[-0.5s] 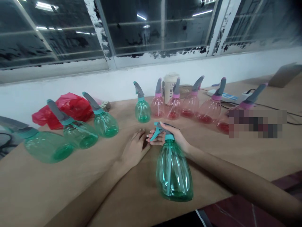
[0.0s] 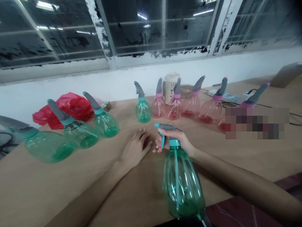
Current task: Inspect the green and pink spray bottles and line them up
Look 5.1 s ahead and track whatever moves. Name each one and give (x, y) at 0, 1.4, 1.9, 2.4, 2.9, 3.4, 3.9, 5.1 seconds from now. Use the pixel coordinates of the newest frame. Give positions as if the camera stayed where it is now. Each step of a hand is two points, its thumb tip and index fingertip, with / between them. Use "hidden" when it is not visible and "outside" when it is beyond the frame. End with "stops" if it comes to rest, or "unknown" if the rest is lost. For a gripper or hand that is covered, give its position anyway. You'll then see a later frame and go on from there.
green spray bottle: (181, 177) (170, 177) (139, 131) (127, 118) (124, 116) (124, 114) stops
green spray bottle: (143, 107) (143, 107) (143, 107) (143, 107) (143, 107) (142, 110) (147, 115) (171, 151)
left hand: (150, 142)/(150, 135) (151, 145)/(151, 139) (151, 144)/(150, 137) (151, 146)/(149, 140) (150, 146)/(148, 139) (150, 145)/(148, 139) (151, 146)/(152, 146) (146, 139)/(145, 137)
right hand: (160, 130)/(160, 139) (146, 133)/(141, 142) (110, 109)/(112, 105) (106, 103)/(111, 99) (109, 110)/(115, 102) (139, 104)/(145, 103) (139, 114)/(152, 111) (161, 114)/(155, 121)

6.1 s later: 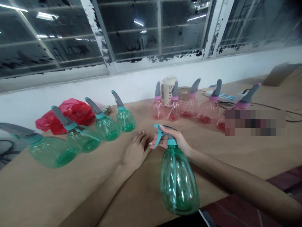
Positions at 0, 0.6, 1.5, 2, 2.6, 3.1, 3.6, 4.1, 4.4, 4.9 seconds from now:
green spray bottle: (177, 173) (177, 174) (176, 175) (178, 177) (183, 178) (179, 169) (182, 171) (172, 157) (157, 123) (148, 117)
right hand: (161, 126)/(157, 136) (159, 127)/(153, 138) (158, 127)/(152, 139) (159, 128)/(154, 140) (158, 129)/(152, 144) (160, 125)/(153, 138) (159, 125)/(155, 137) (159, 120)/(150, 125) (145, 105)/(143, 103) unknown

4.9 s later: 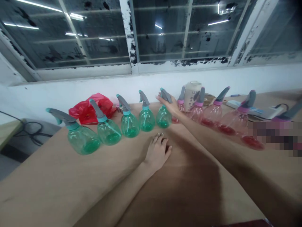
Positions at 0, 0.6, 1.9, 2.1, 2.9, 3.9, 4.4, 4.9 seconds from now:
green spray bottle: (174, 119) (164, 113) stops
pink spray bottle: (181, 105) (179, 109) (192, 139) (201, 151) (196, 165) (201, 178) (200, 177) (171, 173)
left hand: (170, 147)/(168, 140) (169, 146)/(168, 139) (169, 144)/(168, 137) (170, 144)/(168, 137) (170, 144)/(169, 138) (167, 148)/(169, 138) (169, 146)/(170, 139) (172, 133)/(182, 135)

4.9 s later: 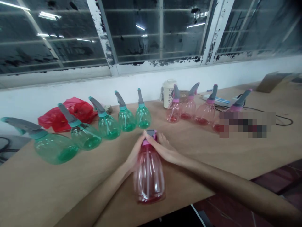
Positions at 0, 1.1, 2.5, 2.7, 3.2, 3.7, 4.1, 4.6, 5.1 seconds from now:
pink spray bottle: (149, 169) hidden (140, 168) (136, 171) (141, 169) (139, 175) (141, 168) (139, 173) (142, 166)
right hand: (147, 136)/(148, 137) (163, 128)/(162, 130) (163, 132)/(165, 130) (162, 135)/(164, 129) (162, 136)/(164, 129) (162, 136)/(165, 128) (163, 136)/(164, 128) (163, 136)/(165, 128) (163, 136)/(163, 131)

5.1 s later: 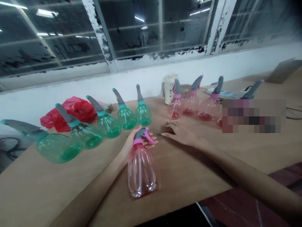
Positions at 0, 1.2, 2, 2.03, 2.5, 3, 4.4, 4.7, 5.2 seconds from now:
pink spray bottle: (142, 165) (160, 111) (159, 107) stops
pink spray bottle: (176, 105) (176, 105) (175, 105) (175, 104) (176, 107) hidden (146, 169) (144, 173) (145, 172)
left hand: (141, 126)/(150, 133) (150, 138)/(146, 131) (151, 140)/(149, 135) (151, 140)/(149, 135) (151, 141)/(150, 136) (155, 141)/(152, 136) (145, 134)/(150, 135) (144, 134)/(151, 138) (142, 132)/(151, 137)
right hand: (163, 134)/(163, 128) (155, 120)/(168, 114) (174, 105)/(182, 101) (174, 104)/(182, 100) (171, 108)/(182, 103) unknown

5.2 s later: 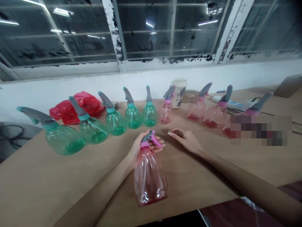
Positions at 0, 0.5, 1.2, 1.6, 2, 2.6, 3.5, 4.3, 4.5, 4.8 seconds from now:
pink spray bottle: (150, 172) (148, 174) (149, 175) (147, 178) (152, 174) (150, 176) (151, 181) (146, 166) (147, 162) (144, 154)
left hand: (149, 131)/(158, 137) (149, 130)/(157, 138) (150, 131)/(160, 139) (152, 132)/(159, 142) (150, 132)/(159, 139) (151, 132)/(161, 140) (152, 133)/(164, 142) (141, 126)/(151, 131) (137, 125)/(146, 128) (131, 121)/(138, 122)
right hand: (171, 135)/(170, 135) (170, 139)/(170, 135) (172, 135)/(173, 135) (173, 134)/(173, 135) (174, 133)/(174, 135) (175, 133)/(174, 134) (175, 133)/(175, 134) (169, 137)/(168, 141) (158, 153)/(158, 153) (143, 187)/(143, 155)

